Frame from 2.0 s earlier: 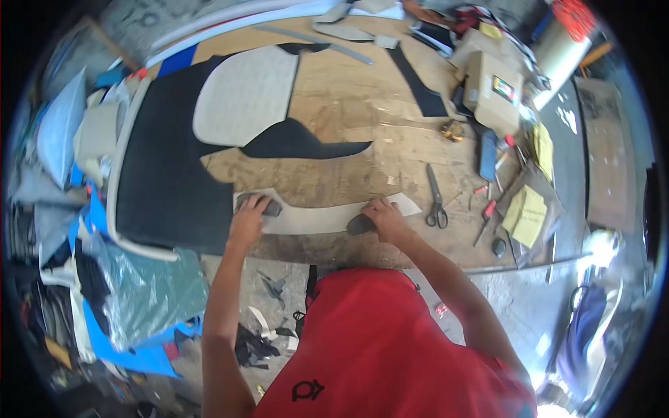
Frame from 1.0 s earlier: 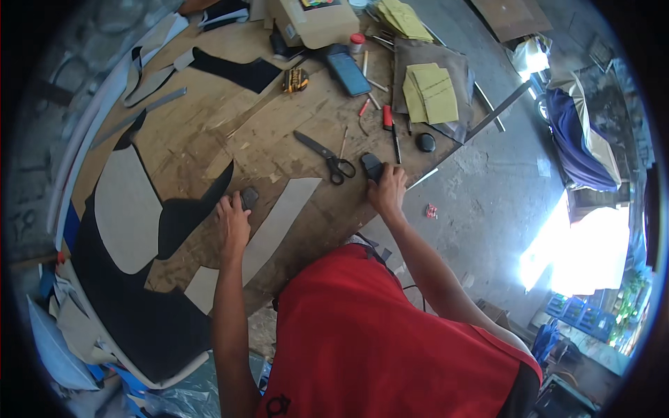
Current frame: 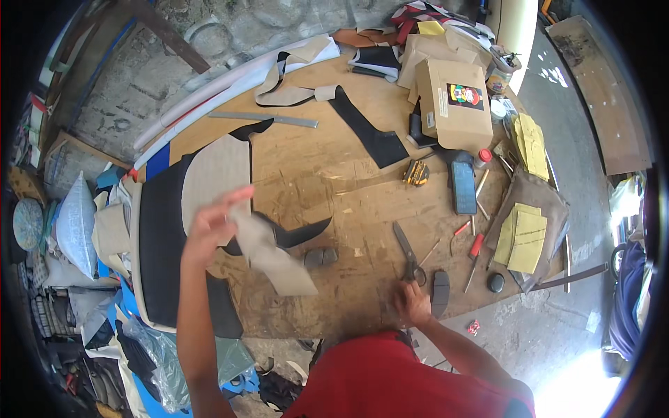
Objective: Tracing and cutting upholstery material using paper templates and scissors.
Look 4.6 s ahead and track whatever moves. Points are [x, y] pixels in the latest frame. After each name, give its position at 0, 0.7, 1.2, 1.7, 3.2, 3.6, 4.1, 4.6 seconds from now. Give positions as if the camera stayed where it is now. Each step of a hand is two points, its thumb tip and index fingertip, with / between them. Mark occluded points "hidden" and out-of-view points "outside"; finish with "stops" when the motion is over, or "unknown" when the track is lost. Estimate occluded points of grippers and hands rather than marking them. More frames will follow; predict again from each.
curved beige template strip: [263, 249] [261, 68] [271, 93] stops
gray brake pad weight: [320, 256] [320, 256] [320, 256] [320, 256] [320, 256] [320, 256] [320, 256] [327, 284]
large black vinyl sheet: [165, 251] [165, 251] [165, 251] [184, 262] [197, 248] [169, 250] [171, 251] [168, 279]
left hand: [237, 228]/[245, 218] [256, 75]/[253, 82] [203, 300]/[198, 298] [179, 296]/[170, 292] [164, 307]/[154, 303] [212, 267]/[200, 253] [232, 264]/[219, 245] [247, 338]/[236, 331]
right hand: [398, 299]/[400, 284] [399, 305]/[399, 292] [385, 289]/[385, 279] [270, 241]/[264, 233] [307, 292]/[313, 269] [335, 285]/[341, 262] [347, 292]/[351, 268] [341, 275]/[335, 265]

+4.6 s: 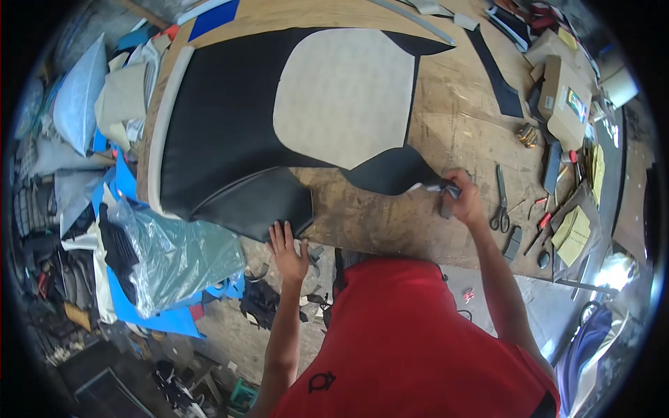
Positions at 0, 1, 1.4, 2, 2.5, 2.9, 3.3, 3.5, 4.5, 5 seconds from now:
gray brake pad weight: [448, 199] [461, 193] [465, 192] [466, 196] [465, 182] [465, 182] [465, 182] [465, 182] [360, 43] [365, 41]
large black vinyl sheet: [230, 131] [232, 114] [233, 93] stops
left hand: [297, 237]/[287, 225] [311, 137]/[306, 111] [321, 145]/[319, 111] [320, 142]/[320, 110] [296, 112]/[287, 88] unknown
right hand: [449, 195]/[448, 182] [461, 186]/[473, 193] [464, 186]/[480, 196] [465, 190]/[482, 196] [377, 170]/[385, 146] [375, 172]/[388, 149] [385, 170]/[393, 151] [442, 174]/[454, 165] [354, 54]/[355, 39] [399, 85]/[408, 63]

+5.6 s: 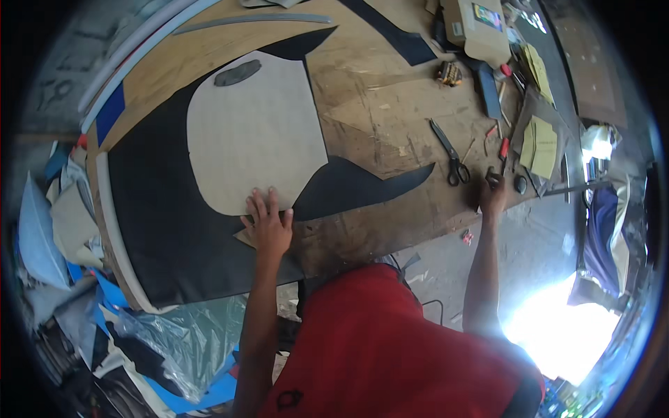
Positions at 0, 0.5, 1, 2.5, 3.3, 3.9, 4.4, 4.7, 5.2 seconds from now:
dark brake pad weight: [492, 180] [254, 175] [257, 180] stops
black-handled scissors: [452, 156] [452, 156] [450, 155] [346, 231] [340, 204] [339, 198] [333, 184] [332, 179] [328, 165]
left hand: [288, 212]/[266, 192] [312, 239]/[288, 224] [317, 230]/[301, 213] [312, 225]/[302, 204] [306, 228]/[300, 208] [320, 238]/[318, 216] [351, 238]/[350, 216] [353, 242]/[351, 220] [352, 248]/[353, 229]
right hand: [485, 182]/[492, 175] [253, 184]/[244, 177] [460, 177]/[460, 171] [351, 265]/[351, 240] [341, 238]/[344, 217] [340, 230]/[342, 205] [335, 216]/[338, 194] [336, 215]/[338, 195] [330, 202]/[335, 178]

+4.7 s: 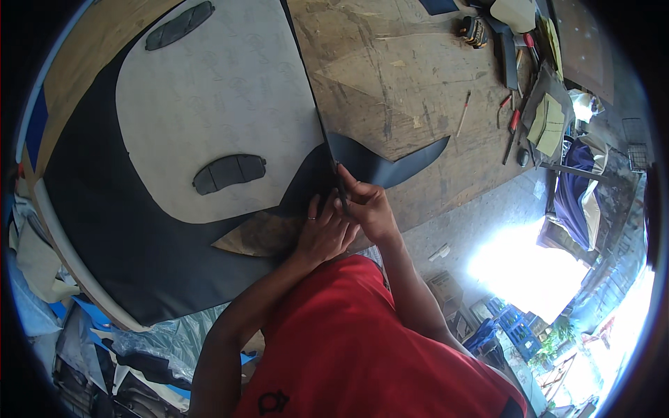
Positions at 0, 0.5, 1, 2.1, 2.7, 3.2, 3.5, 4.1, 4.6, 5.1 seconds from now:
black-handled scissors: [332, 159] [327, 141] [323, 124] [315, 98] [304, 64] [297, 39] [293, 32] [299, 28] [280, 6] [295, 12]
left hand: [354, 226]/[352, 202] [355, 233]/[354, 211] [359, 239]/[358, 213] [358, 242]/[364, 213] [360, 249]/[365, 221] [361, 251]/[367, 227] [360, 250]/[367, 225] [358, 239]/[366, 215] [354, 236]/[363, 212] [354, 231]/[363, 218]
right hand: [340, 205]/[337, 175] [332, 190]/[333, 155] [325, 170]/[326, 139] [318, 138]/[319, 107] [304, 101]/[306, 74] [302, 79]/[304, 48] [302, 70]/[301, 41] [310, 50]/[300, 34] [284, 20]/[278, 12] [301, 41]/[293, 28]

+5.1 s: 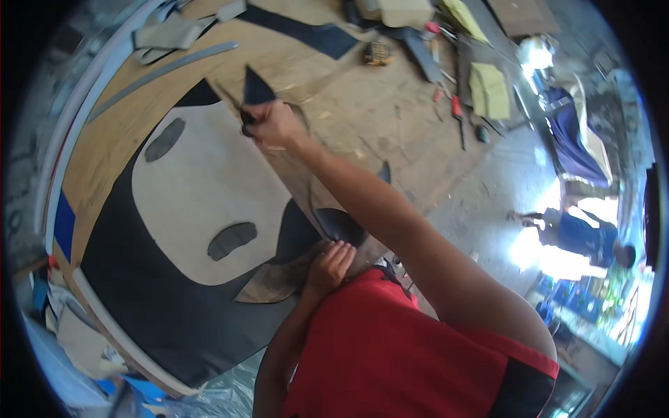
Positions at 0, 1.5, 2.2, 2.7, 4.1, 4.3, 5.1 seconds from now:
black-handled scissors: [239, 110] [338, 142] stops
black pen: [461, 134] [461, 134] [388, 154] [377, 186] [380, 319] [378, 320] [320, 372]
thin white pen refill: hidden hidden hidden hidden [363, 237] [347, 287] hidden
left hand: [349, 261]/[353, 248] [378, 202]/[370, 190] [387, 164]/[375, 168] [360, 178]/[369, 178] [357, 310]/[355, 305] [365, 316]/[364, 311] [311, 372]/[308, 367]
right hand: [253, 128]/[245, 120] [445, 166]/[444, 168] [404, 85]/[398, 81] [401, 98]/[398, 92] [365, 236]/[357, 228] [348, 289]/[336, 282] [322, 319]/[306, 314]

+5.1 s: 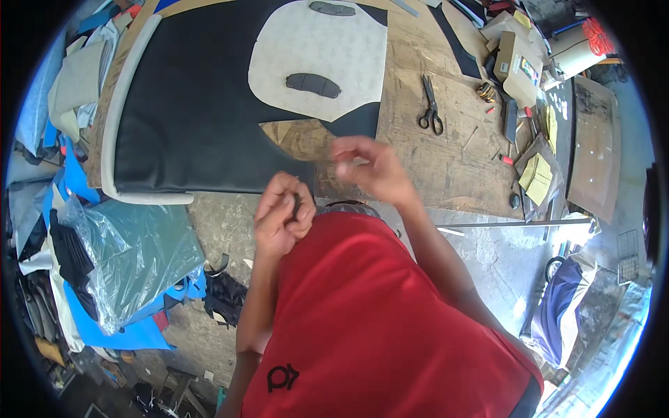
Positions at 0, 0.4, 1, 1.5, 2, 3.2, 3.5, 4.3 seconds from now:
black pen: [296, 206] [279, 169] [334, 148] [350, 148] [352, 146] [366, 152] [375, 156] [394, 160]
silver pen tip: hidden [362, 151] [361, 110] [366, 130] [363, 136] [383, 141] [395, 147] [413, 154]
left hand: [291, 194]/[295, 185] [276, 157]/[280, 140] [331, 141]/[338, 135] [349, 147]/[350, 141] [348, 153]/[346, 144] [358, 167]/[358, 135] [360, 172]/[366, 137] [379, 172]/[388, 143]
right hand: [340, 169]/[335, 150] [366, 152]/[360, 145] [365, 111]/[360, 98] [378, 129]/[369, 121] [374, 140]/[363, 132] [398, 154]/[395, 149] [403, 147]/[406, 146] [411, 156]/[417, 161]

